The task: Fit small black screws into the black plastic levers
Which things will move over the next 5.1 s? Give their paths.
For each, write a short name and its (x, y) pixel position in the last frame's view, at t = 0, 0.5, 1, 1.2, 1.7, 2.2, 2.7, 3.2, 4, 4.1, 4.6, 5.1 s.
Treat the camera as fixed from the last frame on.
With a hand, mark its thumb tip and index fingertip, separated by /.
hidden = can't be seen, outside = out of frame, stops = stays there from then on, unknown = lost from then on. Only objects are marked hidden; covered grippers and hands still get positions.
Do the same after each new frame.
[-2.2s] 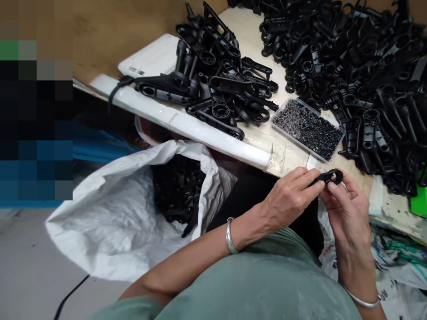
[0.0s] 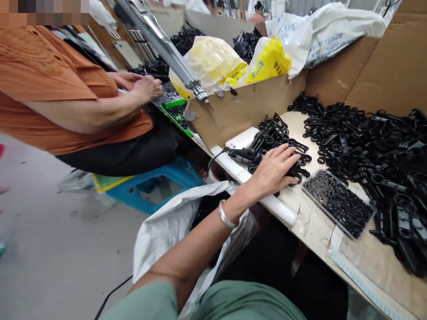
black plastic lever: hidden hidden hidden hidden (323, 157) (313, 198) (301, 199) (308, 201) (319, 203) (320, 202) (331, 226) (336, 233)
bunch of black plastic levers: hidden (302, 161) (300, 158) (300, 155) (302, 155) (304, 154) (310, 157) (328, 210) (308, 215) (309, 214) (303, 208) (288, 194)
left hand: (295, 180)/(301, 158) (297, 177)/(306, 153) (291, 164)/(305, 156) (289, 160)/(299, 160) unknown

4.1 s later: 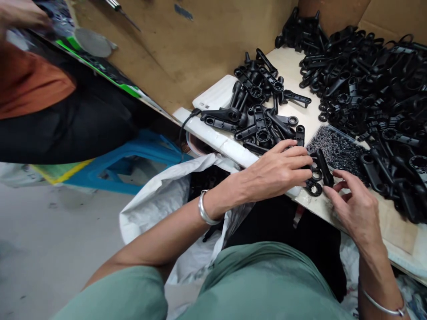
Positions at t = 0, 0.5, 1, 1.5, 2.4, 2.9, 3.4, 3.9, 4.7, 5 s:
black plastic lever: (324, 168) (336, 191) (342, 198) (351, 202) (347, 205) (347, 207) (347, 207) stops
bunch of black plastic levers: (311, 180) (303, 174) (286, 161) stops
left hand: (307, 180)/(306, 176) (305, 172)/(303, 173) (327, 188)/(325, 195) (338, 196)/(335, 201) (337, 205)/(333, 207) (337, 205)/(334, 207) (336, 206)/(332, 208) (332, 191)/(332, 194) (321, 141)/(320, 152) (319, 143)/(319, 153)
right hand: (327, 186)/(332, 172) (345, 204)/(342, 191) (380, 183)/(374, 174) (396, 176)/(390, 170) (358, 213)/(349, 208) (353, 215)/(348, 220) (354, 216)/(348, 221) (368, 201)/(359, 197) (346, 163)/(343, 167) (356, 166)/(355, 167)

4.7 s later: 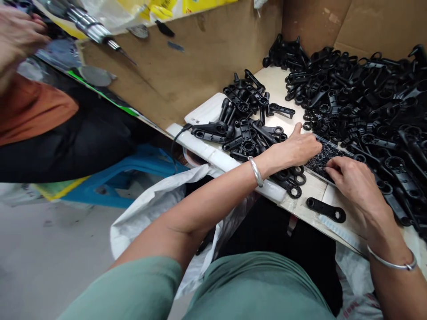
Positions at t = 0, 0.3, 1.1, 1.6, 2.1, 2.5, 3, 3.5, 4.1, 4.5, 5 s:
black plastic lever: (326, 210) (326, 210) (326, 210) (326, 210) (326, 210) (326, 210) (336, 219) (336, 215) stops
small black screw: hidden hidden (347, 177) (350, 185) (349, 189) (356, 192) (356, 209) (340, 215) hidden hidden hidden
left hand: (304, 148)/(304, 158) (303, 149)/(304, 159) (336, 164)/(329, 155) (356, 190)/(343, 178) (362, 199)/(342, 183) (360, 199)/(352, 192) (340, 208)/(350, 205) (321, 211)/(326, 216) (319, 212)/(325, 219) (320, 212)/(325, 220) (324, 216)/(325, 221)
right hand: (330, 168)/(328, 171) (337, 170)/(336, 171) (349, 178)/(351, 171) (355, 191)/(357, 184) (348, 191)/(348, 186) (356, 195)/(352, 193) (357, 210)/(356, 210) (343, 219)/(340, 223) (336, 216)/(338, 225) (336, 215)/(339, 227) (339, 217)/(340, 230)

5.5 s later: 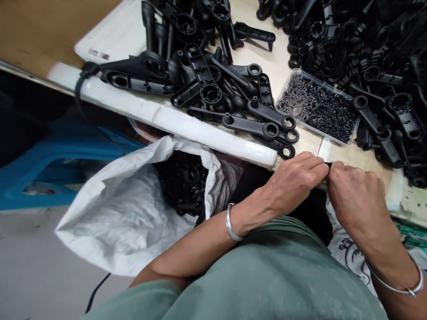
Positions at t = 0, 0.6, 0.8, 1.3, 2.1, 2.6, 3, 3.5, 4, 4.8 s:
black plastic lever: (328, 167) (327, 168) (327, 167) (326, 166) (327, 166) (330, 168) (331, 168) (329, 166) (331, 166) (344, 168)
left hand: (318, 168)/(319, 178) (321, 174)/(322, 180) (321, 175)/(322, 181) (320, 173)/(319, 182) (315, 172)/(321, 178) (323, 175)/(318, 181) (323, 177)/(319, 178) (324, 176)/(320, 180) (314, 168)/(325, 171) (331, 183)/(347, 174)
right hand: (345, 176)/(335, 180) (337, 172)/(336, 184) (337, 173)/(334, 182) (344, 175)/(337, 180) (341, 172)/(338, 181) (339, 170)/(342, 185) (340, 171)/(337, 166) (335, 170)/(336, 175) (346, 171)/(346, 175) (337, 171)/(345, 157)

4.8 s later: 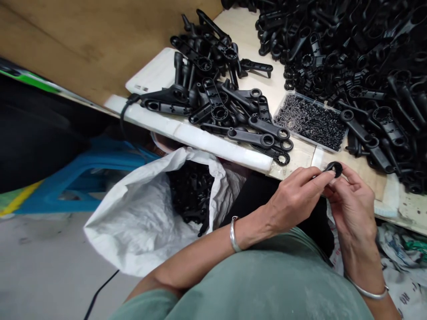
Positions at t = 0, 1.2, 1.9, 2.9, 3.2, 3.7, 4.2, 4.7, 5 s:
black plastic lever: (330, 171) (325, 177) (326, 177) (327, 173) (364, 195) (426, 102) hidden hidden hidden
black plastic lever: hidden hidden hidden hidden hidden hidden (356, 144) (359, 144) (353, 153)
left hand: (320, 185)/(333, 176) (320, 186)/(331, 175) (322, 184)/(330, 176) (317, 188)/(335, 181) (331, 204)/(342, 187) (289, 186)/(305, 183) (292, 173)/(300, 172) (319, 148)/(316, 151) (318, 144)/(314, 152)
right hand: (326, 175)/(336, 163) (325, 176)/(331, 162) (336, 177)/(334, 162) (333, 178)/(335, 161) (376, 187)/(377, 172) outside/(421, 92) (373, 134)/(376, 121) (372, 158)/(368, 154) (361, 172)/(357, 168)

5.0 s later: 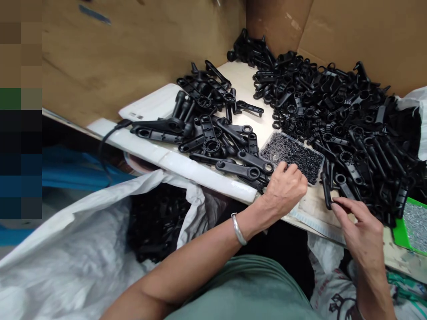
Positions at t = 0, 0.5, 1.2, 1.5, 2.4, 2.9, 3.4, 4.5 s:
black plastic lever: (256, 161) (256, 161) (259, 165) (258, 165) (292, 198) (300, 202) (299, 205) (299, 197)
black plastic lever: (327, 188) (323, 171) (319, 173) (319, 173) (319, 173) hidden hidden hidden
left hand: (299, 178)/(296, 185) (299, 182)/(295, 186) (259, 180)/(258, 175) (248, 178)/(250, 177) (267, 186)/(272, 187) (288, 200)/(288, 206) (286, 196)/(284, 202) (273, 143)/(275, 154)
right hand: (334, 206)/(332, 202) (328, 185)/(326, 182) (274, 179)/(269, 164) (267, 173)/(262, 164) (310, 197)/(304, 196) (320, 173)/(318, 167) (312, 176)/(307, 173) (314, 172)/(312, 172)

